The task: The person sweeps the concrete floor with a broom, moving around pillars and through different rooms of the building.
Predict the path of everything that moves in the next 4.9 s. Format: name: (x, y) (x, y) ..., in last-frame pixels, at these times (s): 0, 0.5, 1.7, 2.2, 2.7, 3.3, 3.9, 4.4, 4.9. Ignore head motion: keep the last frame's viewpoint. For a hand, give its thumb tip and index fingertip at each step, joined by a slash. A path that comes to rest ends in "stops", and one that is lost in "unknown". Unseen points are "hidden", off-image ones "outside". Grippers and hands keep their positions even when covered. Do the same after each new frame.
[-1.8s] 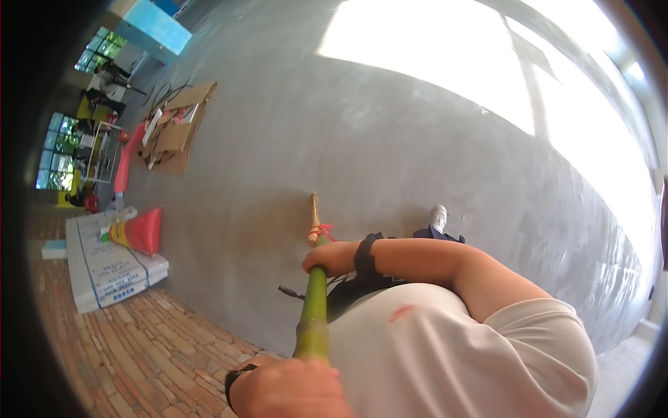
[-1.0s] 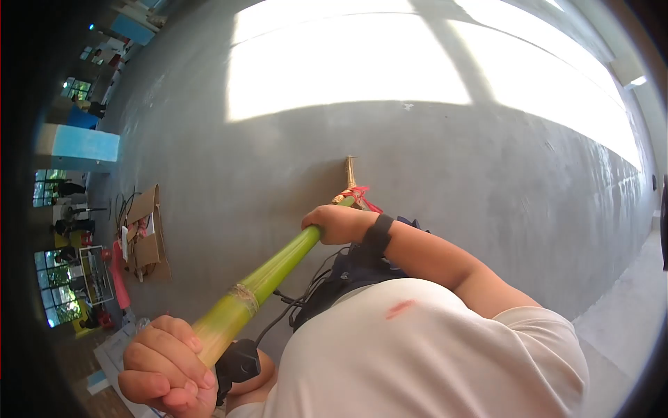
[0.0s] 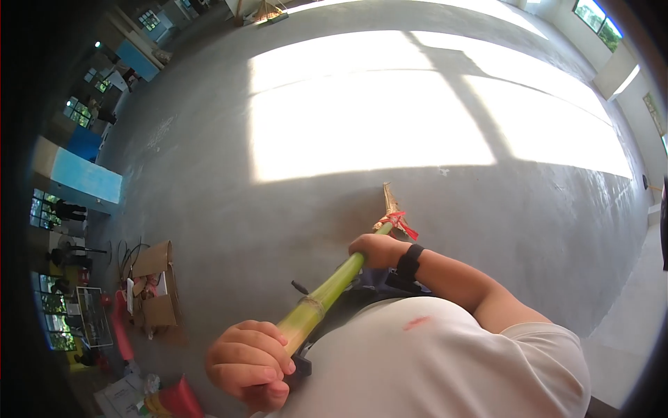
straw broom with green bamboo handle and red ties: (348, 272) (367, 165) (276, 52) (286, 25) outside outside outside outside outside
left hand: (285, 396)/(267, 378) (294, 140)/(289, 141) (236, 33)/(239, 29) (259, 10)/(259, 5) outside outside outside outside outside
right hand: (368, 258)/(355, 257) (396, 183)/(388, 180) (309, 77)/(308, 76) (309, 44)/(307, 44) (303, 15)/(301, 14) (286, 5)/(284, 5) outside outside outside

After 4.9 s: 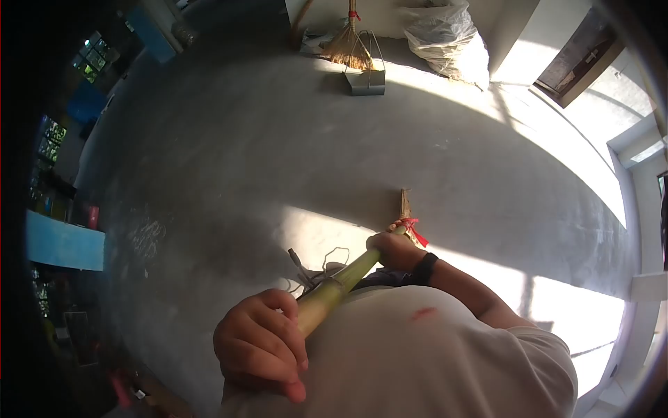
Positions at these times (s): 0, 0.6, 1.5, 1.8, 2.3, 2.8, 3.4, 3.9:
straw broom with green bamboo handle and red ties: (359, 269) (324, 88) (235, 39) (218, 31) (223, 14) (215, 19) (195, 18) (206, 3)
left hand: (314, 396)/(300, 370) (267, 31)/(255, 39) (197, 23)/(198, 17) (185, 16)/(184, 13) outside (189, 12)/(189, 10) (175, 14)/(176, 11) outside
right hand: (380, 255)/(376, 251) (343, 130)/(339, 128) (253, 66)/(255, 66) (235, 54)/(235, 54) (233, 34)/(230, 34) (227, 32)/(226, 33) (208, 27)/(207, 27) (214, 13)/(212, 13)

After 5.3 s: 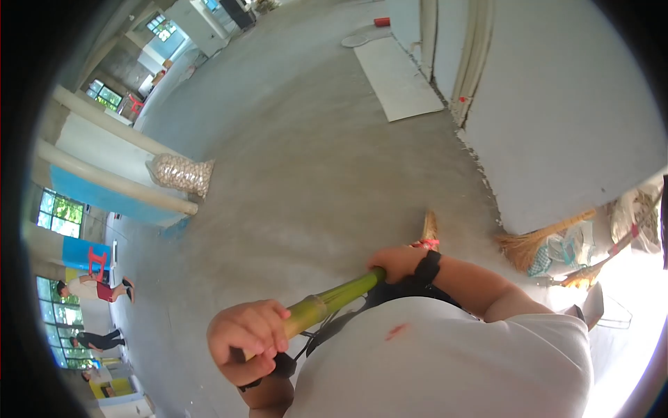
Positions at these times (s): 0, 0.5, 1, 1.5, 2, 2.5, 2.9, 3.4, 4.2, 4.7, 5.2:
straw broom with green bamboo handle and red ties: (358, 286) (275, 187) (217, 135) (213, 96) (203, 73) (186, 84) (178, 79) (179, 71) (167, 79) (169, 73) (168, 65)
left hand: (275, 362)/(261, 357) (182, 227)/(173, 210) (159, 130)/(160, 127) (171, 88)/(169, 88) (175, 64)/(174, 63) (161, 80)/(160, 78) (154, 79)/(154, 78) (161, 66)/(161, 66) (150, 79)/(150, 78) (154, 72)/(154, 72) (155, 64)/(154, 64)
right hand: (388, 281)/(373, 272) (313, 203)/(308, 202) (260, 155)/(256, 152) (244, 114)/(243, 113) (224, 87)/(221, 87) (209, 93)/(207, 93) (197, 86)/(196, 85) (195, 79)/(194, 78) (181, 83)/(181, 84) (181, 77)/(181, 77) (177, 69)/(177, 69)

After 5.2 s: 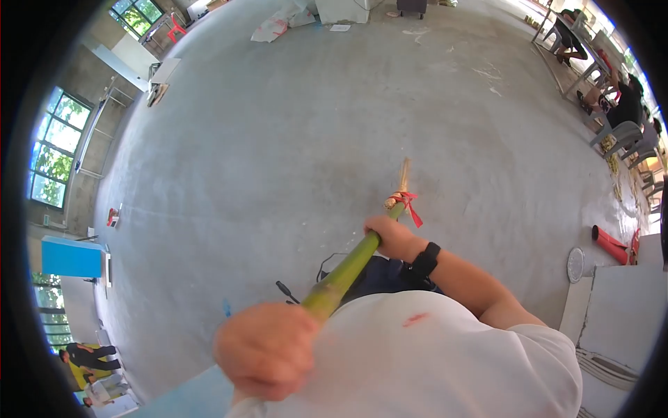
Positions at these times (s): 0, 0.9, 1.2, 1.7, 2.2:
straw broom with green bamboo handle and red ties: (358, 258) (214, 93) (222, 61) (210, 44) (181, 48)
left hand: (297, 382)/(289, 381) (150, 96)/(149, 94) (176, 46)/(173, 47) (172, 39)/(170, 38) (155, 47)/(154, 46)
right hand: (374, 242)/(369, 235) (255, 115)/(252, 110) (253, 86)/(251, 83) (237, 61)/(234, 60) (201, 58)/(199, 57)

